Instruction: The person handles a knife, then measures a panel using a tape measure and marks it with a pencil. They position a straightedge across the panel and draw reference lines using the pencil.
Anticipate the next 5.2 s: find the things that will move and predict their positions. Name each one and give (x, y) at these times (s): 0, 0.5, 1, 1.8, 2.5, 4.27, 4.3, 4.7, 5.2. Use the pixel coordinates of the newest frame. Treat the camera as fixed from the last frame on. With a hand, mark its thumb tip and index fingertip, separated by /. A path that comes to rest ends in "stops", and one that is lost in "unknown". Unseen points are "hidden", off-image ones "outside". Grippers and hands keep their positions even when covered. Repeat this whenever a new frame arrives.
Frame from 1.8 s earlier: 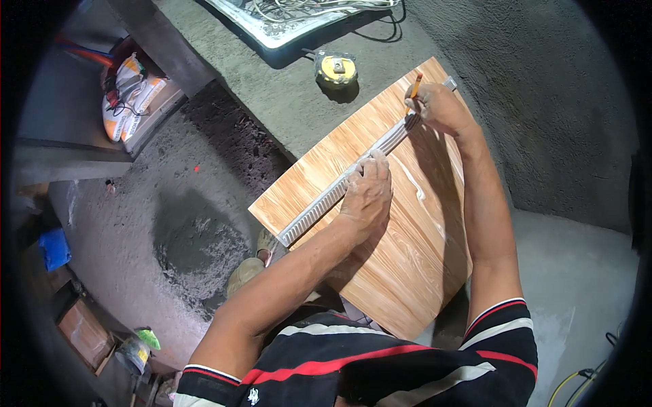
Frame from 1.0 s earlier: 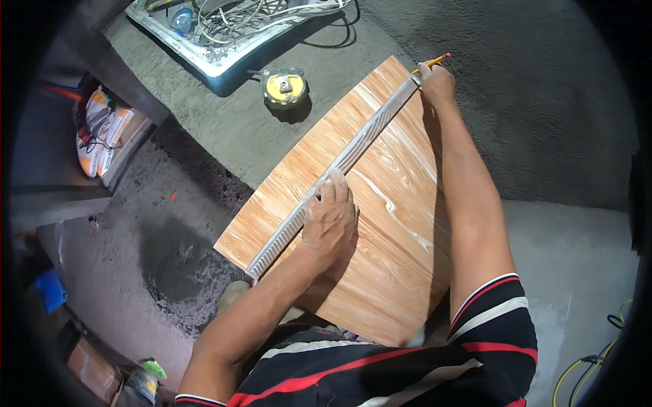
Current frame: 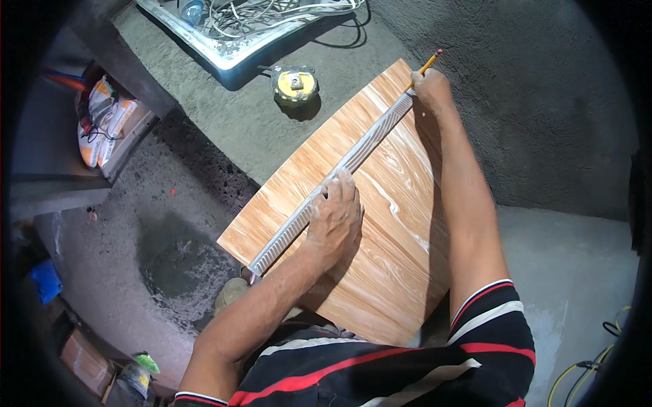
long white patterned straightedge: (332, 178) (336, 172) (369, 221) (268, 180) (186, 165) (252, 86) (255, 87) (251, 83) (251, 83)
yellow pencil: (427, 66) (469, 144) (435, 224) (350, 208) (389, 178) (452, 258) (453, 259) (455, 286) (449, 272)
yellow and gray tape measure: (295, 85) (295, 85) (295, 85) (295, 85) (295, 85) (450, 261) (452, 263) (451, 268) (451, 268)
left hand: (357, 207)/(347, 184) (341, 193)/(335, 172) (349, 251)/(345, 240) (203, 291)/(194, 276) (140, 276)/(131, 266) (215, 129)/(202, 113) (218, 127)/(206, 112) (280, 127)/(277, 115) (275, 120)/(272, 112)
right hand: (414, 73)/(421, 79) (458, 139)/(447, 144) (446, 218)/(424, 214) (358, 225)/(327, 216) (363, 186)/(372, 174) (440, 261)/(462, 258) (440, 261)/(462, 259) (451, 286)/(455, 285) (445, 277)/(454, 272)

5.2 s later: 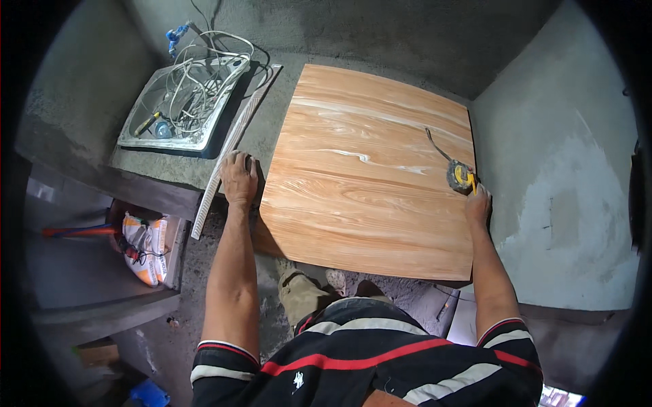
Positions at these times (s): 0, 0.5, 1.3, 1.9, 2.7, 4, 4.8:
left hand: (251, 159)/(246, 156) (251, 159)/(247, 156) (253, 158)/(249, 155) (253, 157)/(248, 155) (256, 157)/(249, 153) (254, 226)/(263, 225) (254, 224)/(264, 227)

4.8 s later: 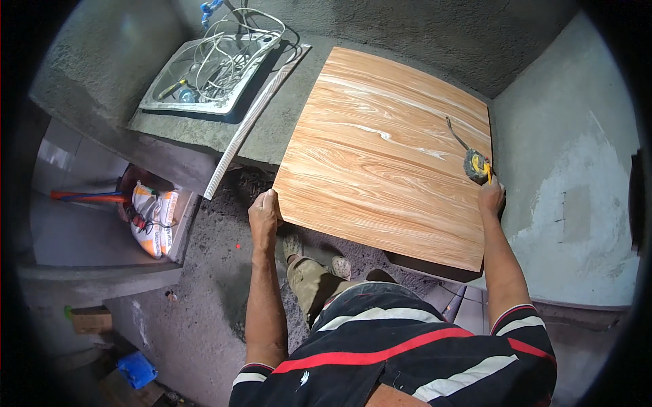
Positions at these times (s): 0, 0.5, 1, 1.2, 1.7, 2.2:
left hand: (270, 190)/(279, 195) (271, 191)/(280, 198) (271, 191)/(280, 194) (269, 191)/(272, 191) outside (313, 278)/(315, 261)

